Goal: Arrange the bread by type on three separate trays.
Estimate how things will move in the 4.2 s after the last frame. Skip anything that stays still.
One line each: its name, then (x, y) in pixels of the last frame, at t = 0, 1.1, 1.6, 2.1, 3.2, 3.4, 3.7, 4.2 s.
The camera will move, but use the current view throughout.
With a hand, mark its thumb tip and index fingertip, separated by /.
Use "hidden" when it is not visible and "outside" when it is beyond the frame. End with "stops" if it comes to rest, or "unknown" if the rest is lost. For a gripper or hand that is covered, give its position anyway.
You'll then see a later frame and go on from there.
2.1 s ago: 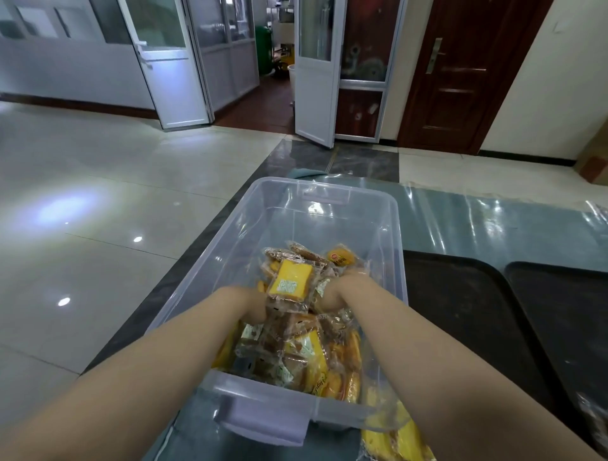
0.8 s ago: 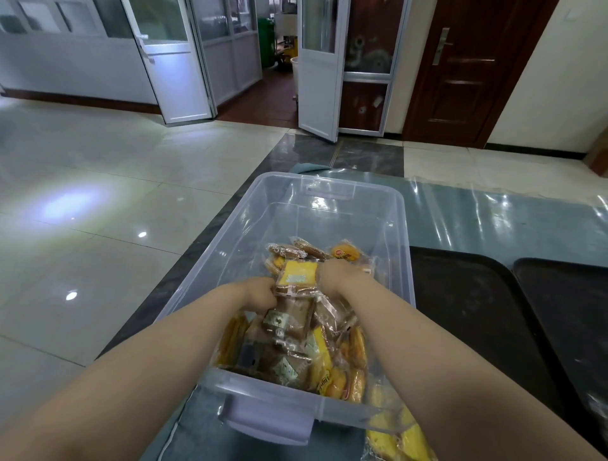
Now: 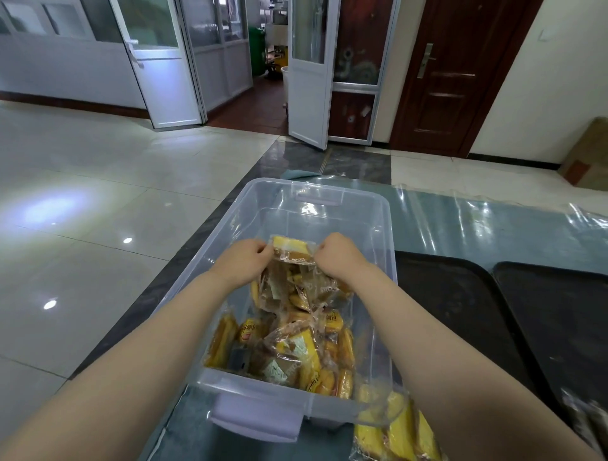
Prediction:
yellow cake slice packet: (292, 249) (421, 224) (571, 298) (604, 372) outside outside outside outside
brown bread slice packet: (274, 285) (412, 283) (584, 375) outside outside outside outside outside
brown bread slice packet: (321, 285) (437, 288) (544, 369) outside outside outside hidden hidden
left hand: (272, 241)/(260, 266) (404, 208)/(397, 250) (568, 278)/(568, 329) (595, 359)/(586, 396) outside outside outside outside
right hand: (317, 247)/(327, 261) (488, 283)/(471, 269) (599, 362)/(575, 352) outside outside outside outside outside

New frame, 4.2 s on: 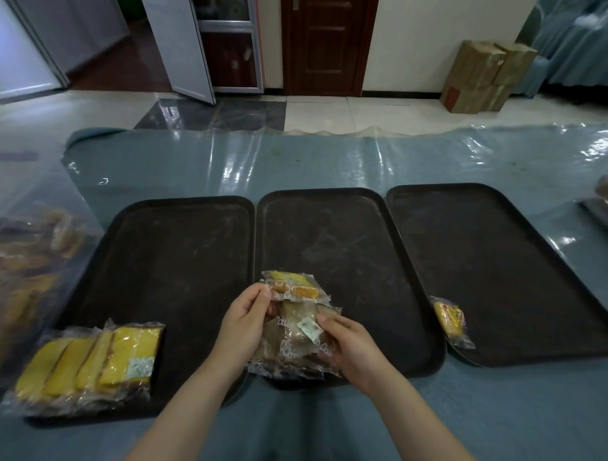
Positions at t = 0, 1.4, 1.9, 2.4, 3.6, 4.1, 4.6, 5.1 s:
yellow cake slice packet: (295, 285) (157, 342) (166, 359) stops
brown bread slice packet: (302, 328) (244, 326) (239, 333) stops
left hand: (269, 288)/(282, 305) (114, 361)/(114, 372) (103, 382)/(104, 376) (112, 359)/(117, 353) outside outside outside outside
right hand: (317, 320)/(310, 322) (240, 350)/(233, 339) (204, 362)/(198, 348) (202, 350)/(199, 333) outside outside outside/(9, 264) outside/(0, 264)

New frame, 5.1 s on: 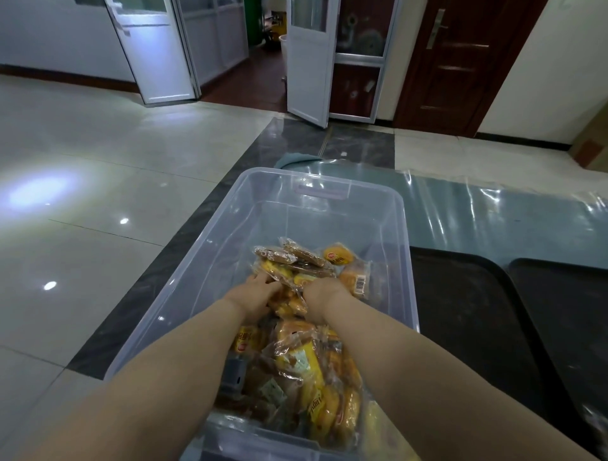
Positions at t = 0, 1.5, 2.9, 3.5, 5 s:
small wrapped golden bun: hidden (326, 292) outside outside outside
small wrapped golden bun: hidden (289, 283) outside outside outside
small wrapped golden bun: hidden (257, 292) hidden outside outside
left hand: (272, 308)/(282, 291) (274, 272)/(275, 271) outside outside outside
right hand: (313, 306)/(315, 302) (336, 280)/(339, 284) outside outside outside

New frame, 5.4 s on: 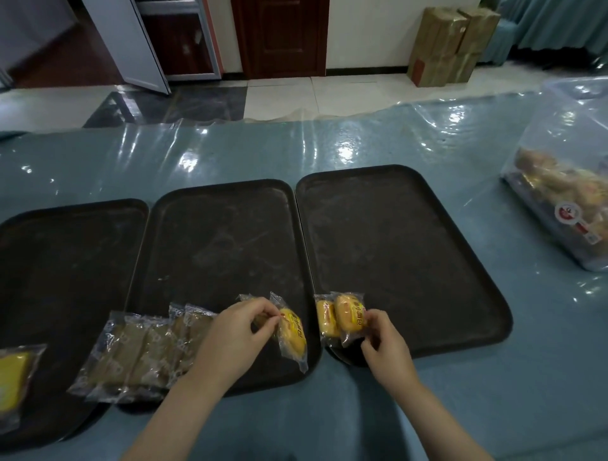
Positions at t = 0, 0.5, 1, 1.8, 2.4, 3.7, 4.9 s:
small wrapped golden bun: (349, 312) (347, 317) hidden hidden (361, 314) (353, 325) (353, 325)
small wrapped golden bun: (292, 333) (303, 325) (360, 314) (420, 316) (403, 312) (402, 317) (282, 377)
small wrapped golden bun: (247, 299) (266, 290) (313, 280) (384, 320) (379, 317) (372, 322) (372, 322)
left hand: (278, 320)/(283, 320) (288, 314)/(294, 312) (333, 303)/(341, 299) (376, 299)/(386, 291) (360, 309)/(371, 284) (336, 321)/(323, 294) (31, 365)/(44, 323)
right hand: (368, 344)/(358, 319) (367, 345)/(357, 304) (369, 308)/(362, 302) (416, 311)/(414, 297) (396, 312)/(395, 296) (382, 318)/(393, 288) (103, 347)/(143, 301)

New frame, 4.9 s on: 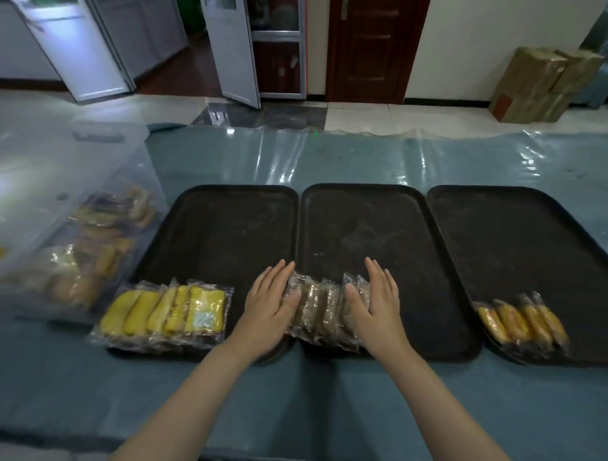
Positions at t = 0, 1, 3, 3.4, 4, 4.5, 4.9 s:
wrapped bun with red logo: hidden hidden hidden hidden (34, 252) (21, 231) (19, 228)
left hand: (296, 288)/(292, 261) (145, 206)/(148, 183) (32, 260)/(62, 245) (39, 257)/(60, 248) (46, 243)/(54, 241) (38, 222)/(31, 217) (38, 219)/(28, 214)
right hand: (350, 285)/(368, 257) (205, 218)/(223, 194) (77, 239)/(91, 239) (83, 234)/(95, 236) (87, 233)/(92, 231) (72, 222)/(64, 219) (63, 235)/(59, 226)

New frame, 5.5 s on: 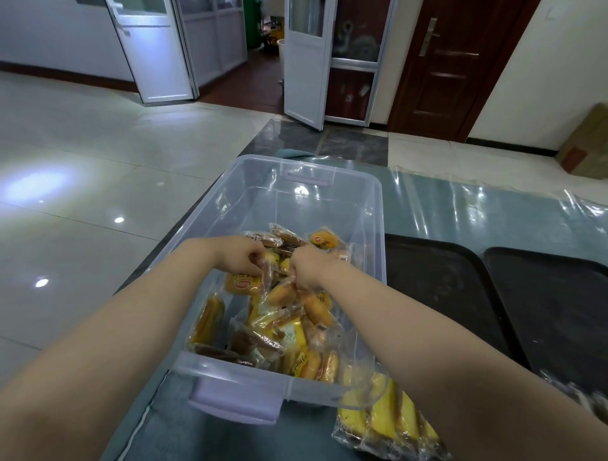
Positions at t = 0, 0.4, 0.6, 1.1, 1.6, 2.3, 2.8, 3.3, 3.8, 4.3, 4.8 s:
wrapped bun with red logo: (244, 283) (244, 285) (264, 282) (365, 233) (536, 307) outside outside outside outside outside outside
pair of wrapped golden buns: (299, 300) (312, 279) (327, 268) (444, 252) outside outside outside outside outside outside outside
left hand: (261, 273)/(257, 267) (267, 273)/(267, 272) (280, 270)/(284, 267) (377, 243)/(373, 230) (547, 298)/(545, 288) outside/(607, 396) outside outside outside outside outside
right hand: (307, 275)/(303, 280) (320, 253)/(318, 258) (342, 242)/(335, 250) (473, 230)/(469, 226) outside outside outside outside outside outside outside

